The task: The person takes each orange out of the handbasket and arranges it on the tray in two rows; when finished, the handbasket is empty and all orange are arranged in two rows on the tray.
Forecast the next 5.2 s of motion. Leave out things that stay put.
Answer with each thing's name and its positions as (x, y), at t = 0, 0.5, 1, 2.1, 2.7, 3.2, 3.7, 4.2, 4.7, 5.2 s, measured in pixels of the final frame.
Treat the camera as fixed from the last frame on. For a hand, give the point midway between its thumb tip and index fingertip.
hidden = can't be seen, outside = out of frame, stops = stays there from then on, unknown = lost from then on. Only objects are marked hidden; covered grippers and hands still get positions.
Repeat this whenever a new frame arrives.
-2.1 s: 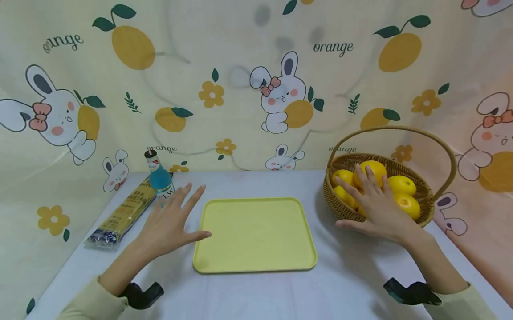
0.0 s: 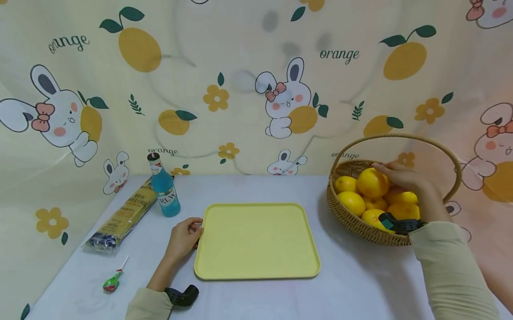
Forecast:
orange: (373, 182) (374, 180) (374, 177) (267, 195) (232, 205) (224, 211) (223, 212) (217, 209) (214, 206) (214, 206)

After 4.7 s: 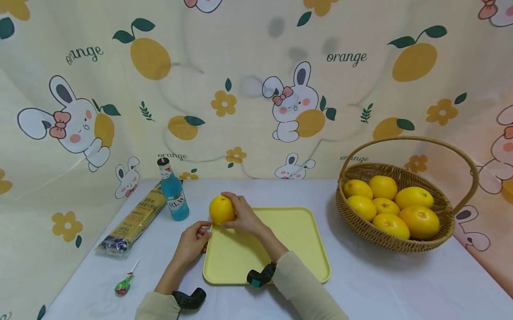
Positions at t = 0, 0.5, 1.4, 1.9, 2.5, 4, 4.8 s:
right hand: (227, 209) (228, 208) (230, 207) (248, 203) (324, 191) (387, 171) (387, 179)

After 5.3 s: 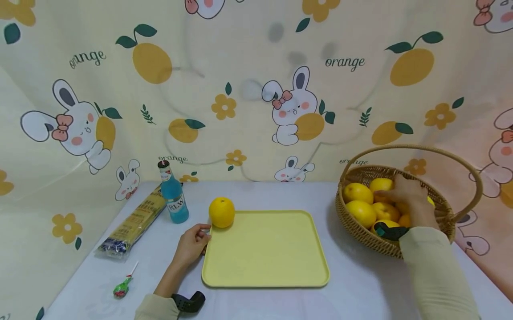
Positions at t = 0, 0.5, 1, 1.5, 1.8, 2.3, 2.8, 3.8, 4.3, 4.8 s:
orange: (382, 189) (382, 175) (380, 171) (368, 185) (353, 190) (294, 197) (262, 213) (252, 213) (248, 212) (248, 212)
right hand: (389, 187) (388, 170) (384, 164) (370, 179) (355, 183) (295, 192) (263, 209) (257, 213) stops

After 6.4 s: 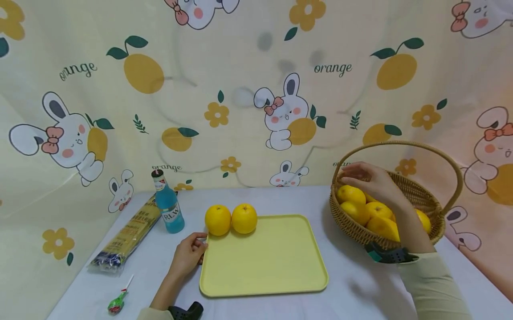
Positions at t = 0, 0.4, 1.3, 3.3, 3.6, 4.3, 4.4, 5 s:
orange: (379, 194) (379, 194) (379, 194) hidden hidden (374, 173) (371, 176) (327, 203)
right hand: (348, 175) (374, 170) (388, 184) unknown

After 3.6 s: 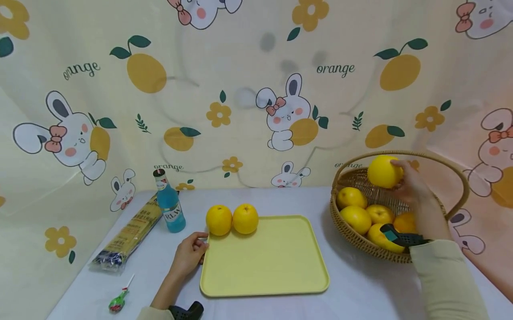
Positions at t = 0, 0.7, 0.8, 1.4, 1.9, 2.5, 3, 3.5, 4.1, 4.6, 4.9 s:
orange: hidden (376, 174) (373, 178) (329, 204) (286, 213) (272, 217) stops

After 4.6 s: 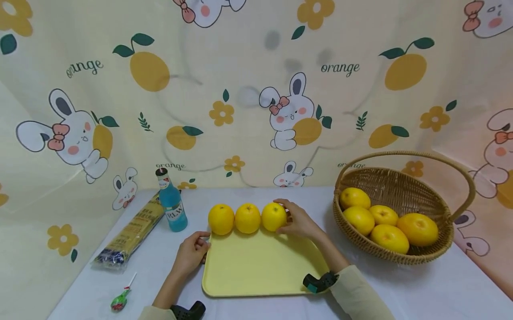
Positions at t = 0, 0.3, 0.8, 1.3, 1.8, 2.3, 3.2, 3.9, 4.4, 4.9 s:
orange: (354, 199) (354, 199) (354, 199) (354, 199) (354, 199) (354, 199) (354, 199) (364, 187) (364, 186) (353, 200)
right hand: (280, 215) (283, 214) (306, 200) (347, 187) (365, 186) (365, 192) (363, 197) (368, 184) (368, 180) (356, 194)

